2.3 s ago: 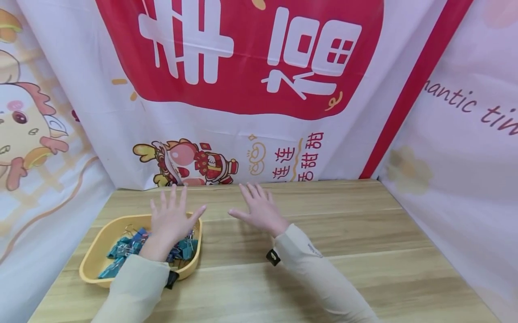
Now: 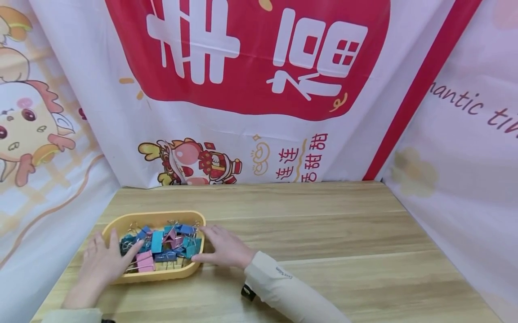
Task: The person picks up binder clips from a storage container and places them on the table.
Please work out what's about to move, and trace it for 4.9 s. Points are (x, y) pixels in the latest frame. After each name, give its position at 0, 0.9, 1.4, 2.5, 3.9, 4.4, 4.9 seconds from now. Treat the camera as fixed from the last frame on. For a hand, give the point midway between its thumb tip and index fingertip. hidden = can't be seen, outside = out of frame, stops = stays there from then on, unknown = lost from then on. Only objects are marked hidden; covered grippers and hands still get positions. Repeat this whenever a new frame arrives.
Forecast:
yellow plastic tray of binder clips: (150, 247) (161, 243) (171, 241) (187, 239) (219, 238) (230, 238) (230, 237)
left hand: (123, 233) (136, 231) (145, 228) (159, 227) (180, 230) (187, 233) (187, 234)
right hand: (192, 240) (202, 238) (210, 237) (225, 236) (255, 235) (266, 235) (267, 234)

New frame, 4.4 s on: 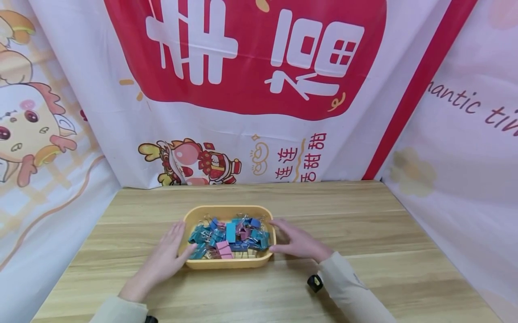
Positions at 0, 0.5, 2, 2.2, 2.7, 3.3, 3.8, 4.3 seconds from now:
teal binder clip: (231, 232) (231, 232) (230, 232) (230, 232) (232, 227) (250, 209) (272, 199) (283, 206)
right hand: (265, 234) (265, 233) (231, 231) (231, 230) (234, 226) (259, 205) (282, 198) (291, 203)

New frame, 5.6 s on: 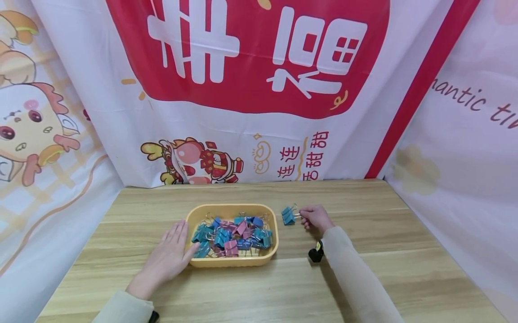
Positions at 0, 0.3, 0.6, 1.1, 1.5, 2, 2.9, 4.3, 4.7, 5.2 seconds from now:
teal binder clip: (261, 235) (261, 235) (261, 235) (261, 235) (261, 235) (261, 235) (260, 235) (269, 212) (290, 200) (307, 203)
right hand: (295, 212) (295, 213) (296, 210) (294, 192) (275, 193) (262, 209) (259, 226) (271, 201) (294, 189) (311, 194)

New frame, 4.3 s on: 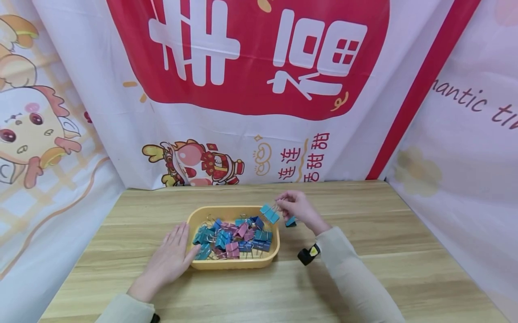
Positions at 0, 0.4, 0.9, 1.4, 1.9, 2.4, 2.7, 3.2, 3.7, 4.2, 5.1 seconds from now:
teal binder clip: (270, 214) (291, 202) (308, 204) (312, 214) stops
right hand: (272, 202) (295, 191) (311, 195) (315, 206) (314, 207) (314, 207) (316, 203) (295, 194) (266, 202) (245, 216) (239, 224)

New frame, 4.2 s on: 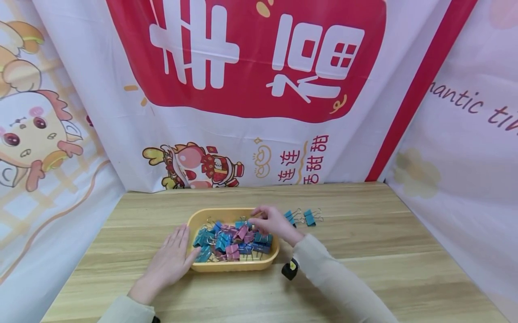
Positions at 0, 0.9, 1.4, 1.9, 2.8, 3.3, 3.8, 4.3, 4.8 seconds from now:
pink binder clip: (243, 232) (242, 233) (237, 232) (255, 218) (298, 200) (321, 203) (328, 213) (328, 217) (328, 217)
right hand: (245, 218) (239, 225) (241, 226) (258, 209) (303, 190) (325, 193) (332, 203) (332, 208) (333, 202)

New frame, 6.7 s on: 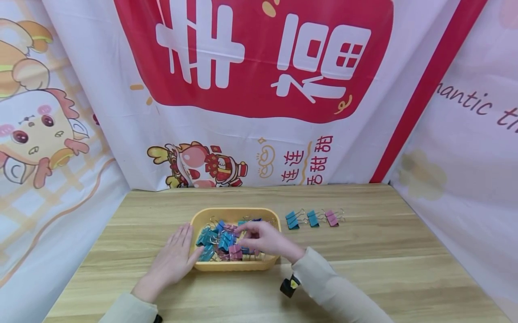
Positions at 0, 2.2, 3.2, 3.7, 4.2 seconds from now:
pink binder clip: (236, 252) (258, 228) (306, 200) (333, 196) (350, 205)
right hand: (233, 239) (266, 217) (316, 191) (343, 190) (360, 202)

